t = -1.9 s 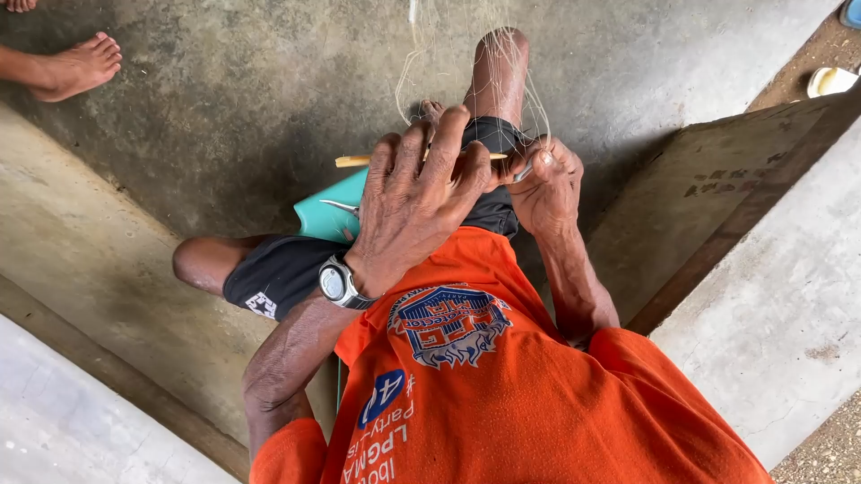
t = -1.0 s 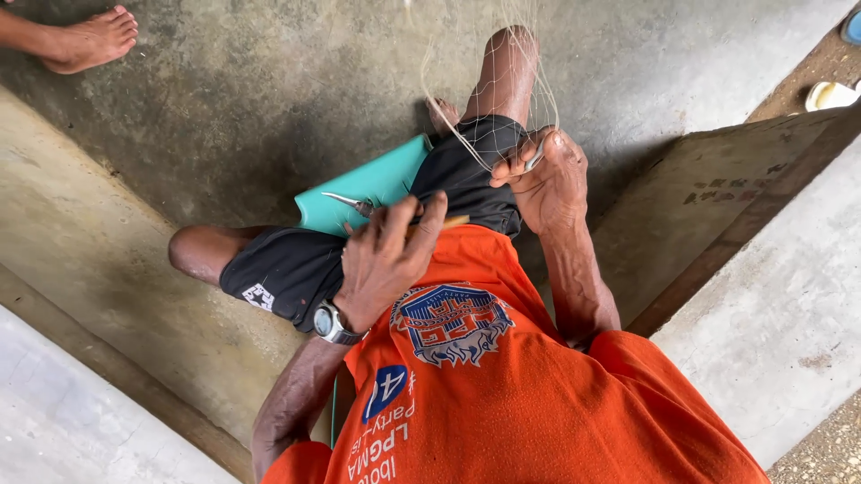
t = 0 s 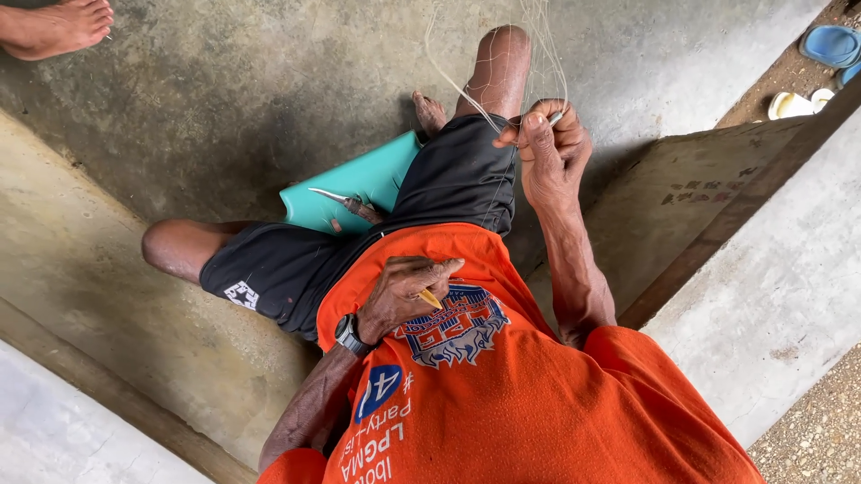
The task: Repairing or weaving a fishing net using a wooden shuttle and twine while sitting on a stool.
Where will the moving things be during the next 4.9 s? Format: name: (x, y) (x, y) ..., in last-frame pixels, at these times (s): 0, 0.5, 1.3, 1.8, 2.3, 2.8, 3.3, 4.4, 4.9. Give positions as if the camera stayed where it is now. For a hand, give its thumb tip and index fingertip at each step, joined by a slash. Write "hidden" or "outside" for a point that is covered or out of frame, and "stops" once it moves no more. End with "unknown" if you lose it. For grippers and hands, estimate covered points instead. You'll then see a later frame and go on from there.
wooden netting shuttle: (425, 294) (339, 212) (374, 193) stops
small knife with dark handle: (350, 203) (341, 205) (329, 208) (315, 203) (437, 234) (402, 158) (434, 183) (463, 195) (411, 262)
white fishing net with sinkers: (500, 60) (494, 72) (414, 95) outside outside outside (455, 54) (445, 75) (490, 65)
left hand: (453, 272)/(460, 273) (331, 179)/(345, 182) (313, 200)/(300, 195) (326, 190)/(319, 201) (452, 197)/(446, 208) (415, 149)/(422, 148) (445, 176)/(449, 181) (461, 187)/(459, 215) (431, 256)/(417, 289)
right hand: (539, 117)/(533, 126) (518, 120)/(520, 122) (417, 130)/(426, 134) (428, 106)/(433, 115) (434, 116)/(440, 116) (477, 134)/(480, 129) (487, 164)/(476, 148) (470, 185)/(476, 161) (526, 153)/(530, 133)

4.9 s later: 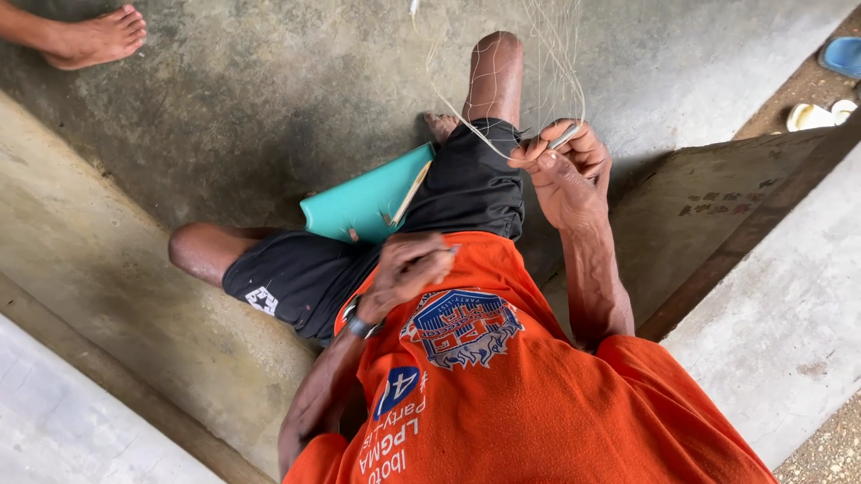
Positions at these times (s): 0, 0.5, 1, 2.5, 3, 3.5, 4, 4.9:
small knife with dark handle: (433, 255) (351, 283) (315, 200) (349, 220) stops
white fishing net with sinkers: (509, 70) (548, 92) outside outside (254, 47) outside outside outside
left hand: (452, 251)/(438, 283) (354, 272)/(355, 293) (302, 172)/(310, 173) (302, 158)/(355, 136) (198, 158)/(205, 131) (148, 151)/(119, 123) outside outside
right hand: (543, 154)/(547, 134) (566, 142)/(571, 127) (528, 126)/(532, 119) (395, 123)/(373, 138) (383, 75)/(378, 45) (450, 61)/(430, 60) outside (251, 57)/(205, 53)

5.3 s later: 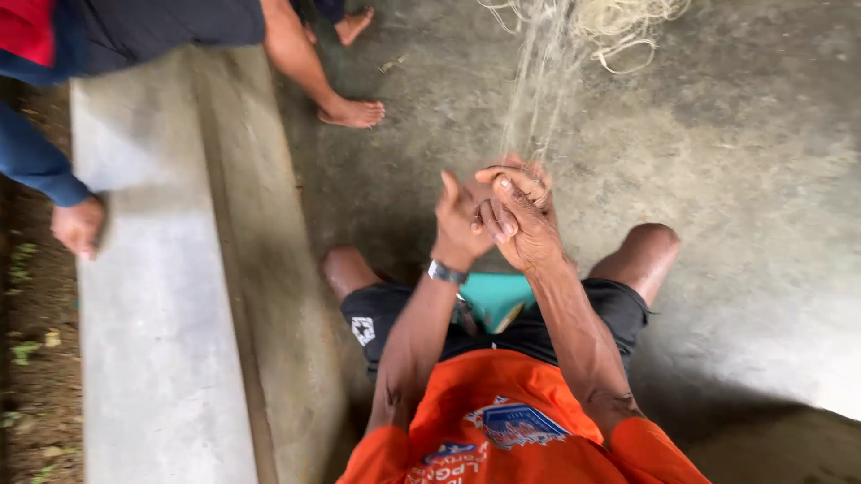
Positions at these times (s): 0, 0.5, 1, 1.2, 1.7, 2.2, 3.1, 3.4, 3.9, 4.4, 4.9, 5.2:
white fishing net with sinkers: (541, 87) (505, 117) (530, 130) (545, 126) (518, 121) (494, 93) (405, 111) (413, 90) (386, 113) (371, 144) (493, 137) (485, 148)
left hand: (437, 168)/(469, 179) (419, 207)/(423, 194) (450, 205)/(456, 182) (477, 214)/(492, 175) (455, 167)/(459, 161) (423, 166)/(428, 158) (315, 207)/(320, 197) (303, 224)/(301, 221) (272, 265)/(276, 249) (286, 258)/(290, 236) (411, 225)/(400, 204) (412, 231)/(405, 205)
right hand: (503, 186)/(480, 177) (551, 170)/(537, 159) (548, 185)/(534, 183) (537, 181)/(523, 180) (549, 172)/(534, 169) (503, 166)/(491, 147) (460, 141)/(447, 140) (472, 144)/(460, 144) (484, 159)/(471, 148) (502, 166)/(490, 150) (614, 137)/(615, 135) (635, 151)/(634, 161)

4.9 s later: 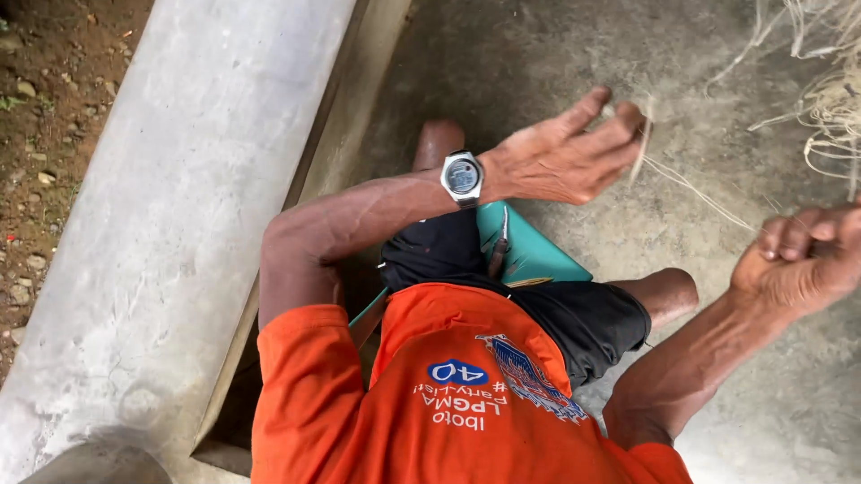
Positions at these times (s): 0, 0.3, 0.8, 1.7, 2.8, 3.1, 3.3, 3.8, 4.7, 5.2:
small knife with dark handle: (502, 242) (502, 242) (502, 242) (510, 238) (829, 171) (800, 187) (797, 201) (735, 191) (628, 187) (670, 123)
white fishing net with sinkers: (767, 134) (737, 138) (736, 160) outside outside outside outside outside outside outside
left hand: (624, 154)/(626, 127) (626, 162)/(634, 131) (621, 164)/(604, 171) (508, 250)/(500, 230) (781, 156)/(752, 185) (764, 164)/(735, 203) (763, 175)/(722, 208) (710, 170)/(682, 213) (596, 154)/(578, 151) (621, 121)/(614, 111)
right hand: (851, 220)/(845, 218) (839, 243)/(823, 250) (849, 274)/(831, 278) (831, 241)/(830, 228) (770, 179)/(796, 168) (774, 199)/(778, 183) (758, 201)/(750, 191) (785, 209)/(774, 195) (797, 214)/(786, 200) (784, 191)/(776, 183)

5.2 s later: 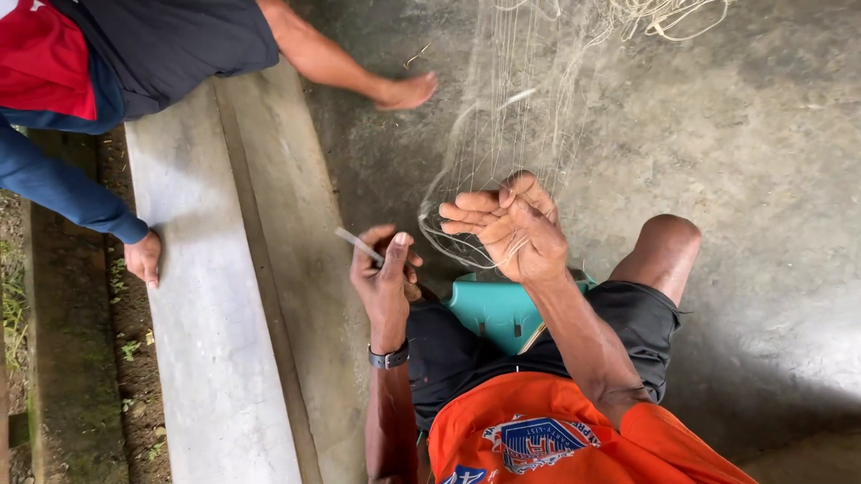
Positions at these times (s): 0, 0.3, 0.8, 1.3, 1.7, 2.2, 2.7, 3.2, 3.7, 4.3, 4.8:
wooden netting shuttle: (531, 337) (531, 337) (531, 337) (531, 337) (531, 337) (531, 337) (531, 337) (536, 318) (553, 246) (304, 251) (302, 276)
small knife with dark handle: (377, 257) (394, 231) (388, 231) (401, 236) (420, 241) (477, 298) (486, 315) stops
white fishing net with sinkers: (518, 114) (532, 111) (504, 117) (521, 119) (511, 170) (556, 194) (602, 218) (649, 243) (686, 109) (423, 124) (405, 146)
left hand: (398, 236)/(390, 234) (395, 231)/(413, 221) (419, 221)/(425, 222) (410, 224)/(444, 243) (432, 235)/(445, 261) (473, 292)/(480, 289) (524, 339)/(526, 332) (535, 322)/(530, 313) (538, 223)/(555, 216) (290, 245)/(292, 234) (286, 270)/(290, 259)
right hand: (521, 205)/(509, 206) (492, 218)/(485, 215) (465, 226)/(459, 224) (467, 236)/(462, 224) (527, 203)/(527, 212) unknown

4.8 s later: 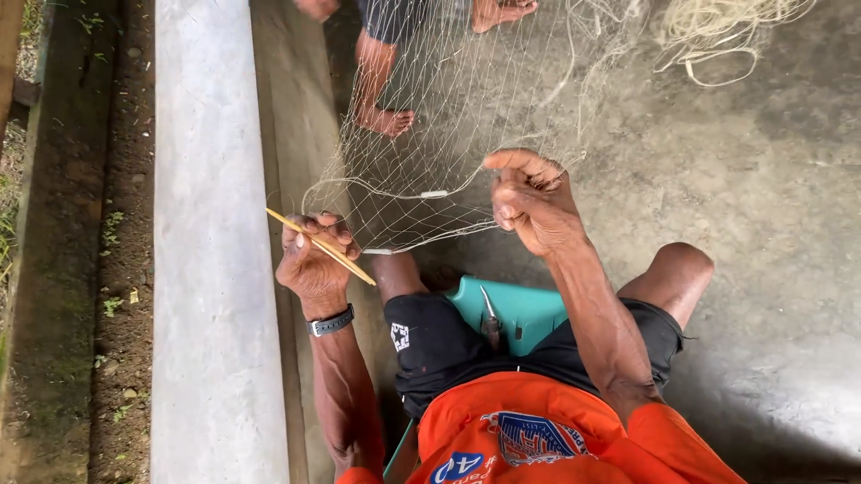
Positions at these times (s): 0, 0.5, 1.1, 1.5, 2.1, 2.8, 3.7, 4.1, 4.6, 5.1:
wooden netting shuttle: (321, 246) (303, 253) (298, 253) (302, 246) (337, 268) (356, 278) (352, 274) (351, 273) (385, 239) (365, 195)
white fishing net with sinkers: (444, 134) (398, 130) (397, 138) (410, 146) (419, 146) (442, 135) (449, 135) (447, 140) (486, 126) (522, 113)
left hand: (306, 239)/(311, 229) (289, 244)/(294, 236) (284, 247)/(290, 237) (288, 238)/(295, 231) (325, 260)/(333, 252) (341, 274)/(347, 263) (336, 272)/(340, 261) (335, 267)/(340, 258) (373, 223)/(379, 220) (383, 203)/(382, 189)
right hand: (500, 187)/(488, 163) (503, 148)/(494, 148) (460, 184)/(457, 163) (479, 196)/(481, 185) (466, 192)/(462, 172) (471, 200)/(464, 185) (481, 191)/(479, 181) (477, 209)/(475, 194) (502, 234)/(504, 226) (488, 235)/(492, 229)

